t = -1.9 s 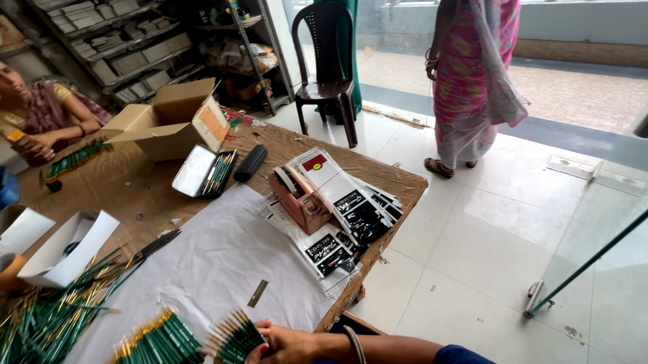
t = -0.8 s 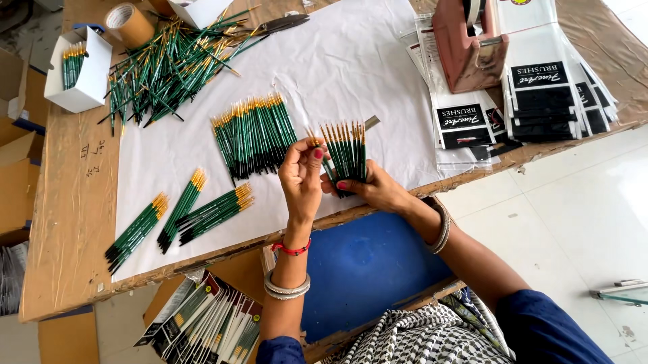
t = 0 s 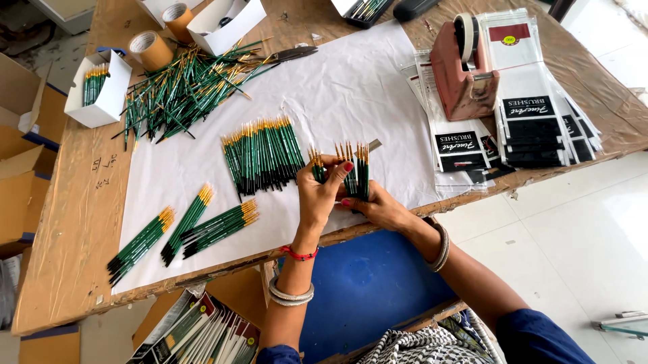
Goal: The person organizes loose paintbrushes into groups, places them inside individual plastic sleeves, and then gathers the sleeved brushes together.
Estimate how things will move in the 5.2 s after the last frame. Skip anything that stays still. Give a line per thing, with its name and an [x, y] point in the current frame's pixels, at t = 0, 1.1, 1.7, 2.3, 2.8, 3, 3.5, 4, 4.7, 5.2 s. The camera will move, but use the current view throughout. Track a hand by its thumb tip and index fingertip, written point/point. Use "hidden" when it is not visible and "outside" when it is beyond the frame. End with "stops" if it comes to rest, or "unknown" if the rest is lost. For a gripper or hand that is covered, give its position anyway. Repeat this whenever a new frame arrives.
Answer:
bunch of green paintbrushes: [349, 172] [299, 188] [250, 230] [259, 213] [253, 237] stops
bunch of green paintbrushes: hidden hidden hidden [307, 141] [300, 120] [312, 95] [378, 170] [349, 187] stops
left hand: [348, 165]/[344, 167] [319, 164]/[331, 174] [311, 216]/[281, 214] [323, 212]/[295, 193] [313, 213]/[288, 191] [308, 208]/[285, 186] [283, 195]/[303, 178] [363, 205]/[364, 201] [361, 207]/[361, 200] [357, 207]/[359, 197]
right hand: [344, 203]/[337, 199] [343, 209]/[325, 188] [356, 196]/[347, 189] [305, 132]/[315, 128] [305, 123]/[310, 112] [307, 102]/[319, 101] [355, 195]/[348, 200] [347, 215]/[341, 208] [346, 218]/[341, 213] [346, 217]/[343, 208]

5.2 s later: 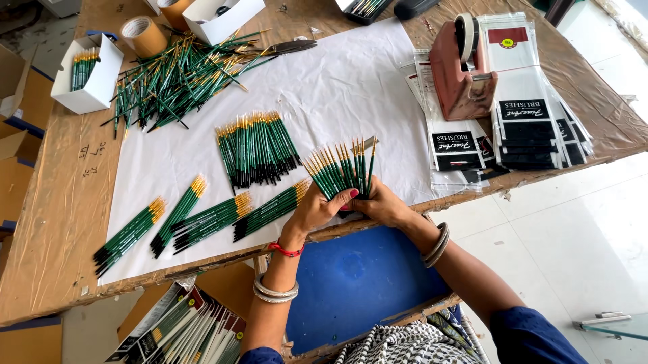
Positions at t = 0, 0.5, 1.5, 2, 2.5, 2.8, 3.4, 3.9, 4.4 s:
left hand: [355, 192]/[356, 183] [361, 195]/[360, 184] [321, 175]/[319, 167] [327, 168]/[325, 163] [332, 166]/[329, 159] [304, 162]/[312, 151] [343, 168]/[343, 165] [337, 161]/[337, 167] [339, 164]/[337, 173]

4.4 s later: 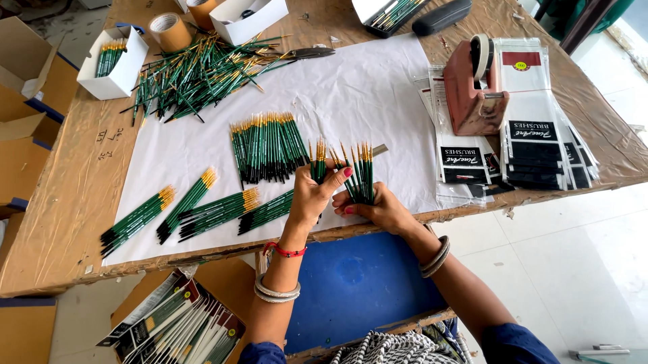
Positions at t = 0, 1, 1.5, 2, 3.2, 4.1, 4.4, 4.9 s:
bunch of green paintbrushes: [346, 175] [320, 222] [322, 166] [335, 171] [290, 224] [337, 198] [327, 199] [312, 175]
bunch of green paintbrushes: hidden hidden hidden hidden hidden hidden [274, 150] [289, 140]
left hand: [349, 169]/[347, 178] [342, 198]/[347, 190] [346, 162]/[343, 155] [338, 159]/[343, 154] [330, 216]/[314, 206] [367, 203]/[341, 201] [359, 207]/[329, 195] [355, 192]/[338, 185]
right hand: [347, 209]/[339, 202] [354, 193]/[342, 190] [352, 195]/[340, 194] [348, 202]/[337, 189] [370, 180]/[358, 173] [416, 182]/[405, 177] [319, 144]/[325, 149] [281, 138]/[294, 133]

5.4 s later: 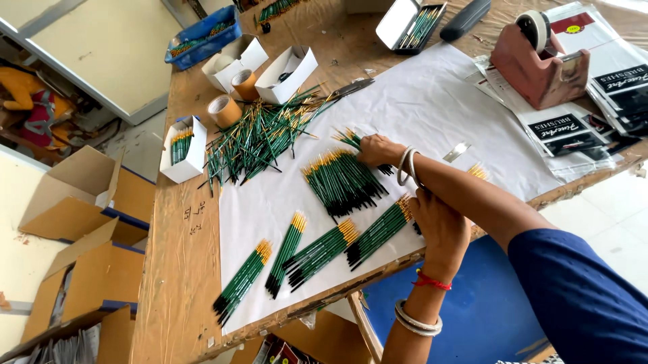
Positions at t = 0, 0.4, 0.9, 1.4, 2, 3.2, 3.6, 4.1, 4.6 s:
bunch of green paintbrushes: [364, 150] [406, 90] [542, 148] [483, 162] [474, 172] [486, 170] [484, 169] [486, 163] [492, 162]
left hand: [459, 199]/[454, 196] [466, 195]/[447, 193] [461, 190]/[442, 182] [494, 171]/[497, 167] [507, 186]/[501, 181] [387, 135]/[394, 130] [365, 109]/[363, 82] [465, 159]/[460, 158] [475, 156]/[466, 155]
right hand: [363, 158]/[368, 152] [401, 117]/[393, 108] [504, 164]/[494, 165] [468, 198]/[462, 196] [472, 213]/[464, 204] [482, 203]/[468, 193] [483, 205]/[471, 201] [475, 204]/[462, 192] [477, 201]/[461, 193]

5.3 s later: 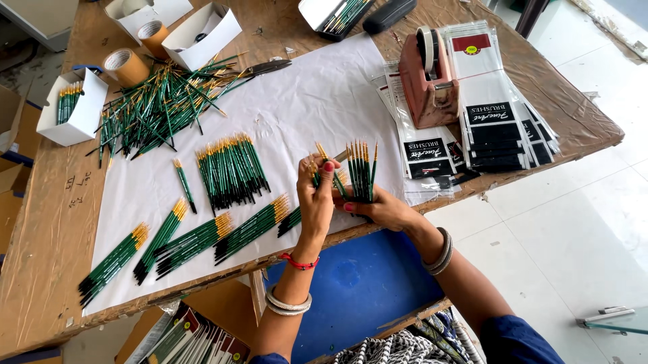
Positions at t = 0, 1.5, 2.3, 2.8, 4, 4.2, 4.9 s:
bunch of green paintbrushes: [352, 176] [316, 206] [297, 196] [371, 266] [388, 127] [484, 168] [603, 263]
left hand: [330, 162]/[334, 165] [332, 195]/[325, 220] [314, 184]/[318, 212] [386, 266]/[375, 261] [357, 357]/[366, 335] [373, 338]/[379, 305] [489, 133]/[500, 100]
right hand: [344, 206]/[332, 192] [358, 180]/[348, 180] [312, 157]/[309, 151] [376, 238]/[364, 223] [370, 126]/[380, 156] [460, 165]/[455, 194] [593, 240]/[565, 257]

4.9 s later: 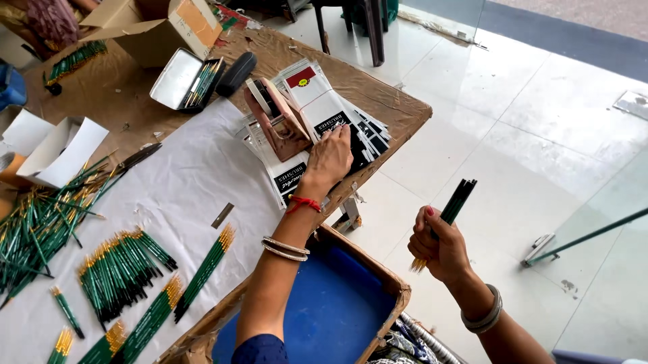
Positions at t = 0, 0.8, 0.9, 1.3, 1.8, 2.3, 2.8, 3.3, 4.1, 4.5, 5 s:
bunch of green paintbrushes: [446, 220] [356, 112] [364, 102] [368, 129] [375, 173] [385, 229] [303, 289] [322, 308] [212, 334] [233, 334] [262, 335]
clear plastic sleeve with black label: [322, 109] [322, 109] [322, 109] [315, 100] [312, 165] [308, 260] outside outside outside [180, 362] [214, 362]
left hand: [349, 154]/[344, 128] [356, 99]/[346, 99] [368, 110]/[349, 94] [363, 107]/[366, 103] [338, 154]/[332, 153] [294, 353]/[264, 320] [279, 334]/[254, 316] [291, 349]/[285, 335] [249, 330]/[237, 330] [228, 340]/[222, 335] [236, 346]/[223, 344]
right hand: [433, 206]/[423, 227] [350, 124]/[350, 119] [347, 124]/[348, 117] [350, 129]/[356, 119] [387, 155]/[378, 141] [352, 245]/[352, 242] [279, 326]/[274, 319] [286, 311]/[296, 308] [173, 312]/[182, 313] [247, 351]/[222, 312] [290, 347]/[276, 325]

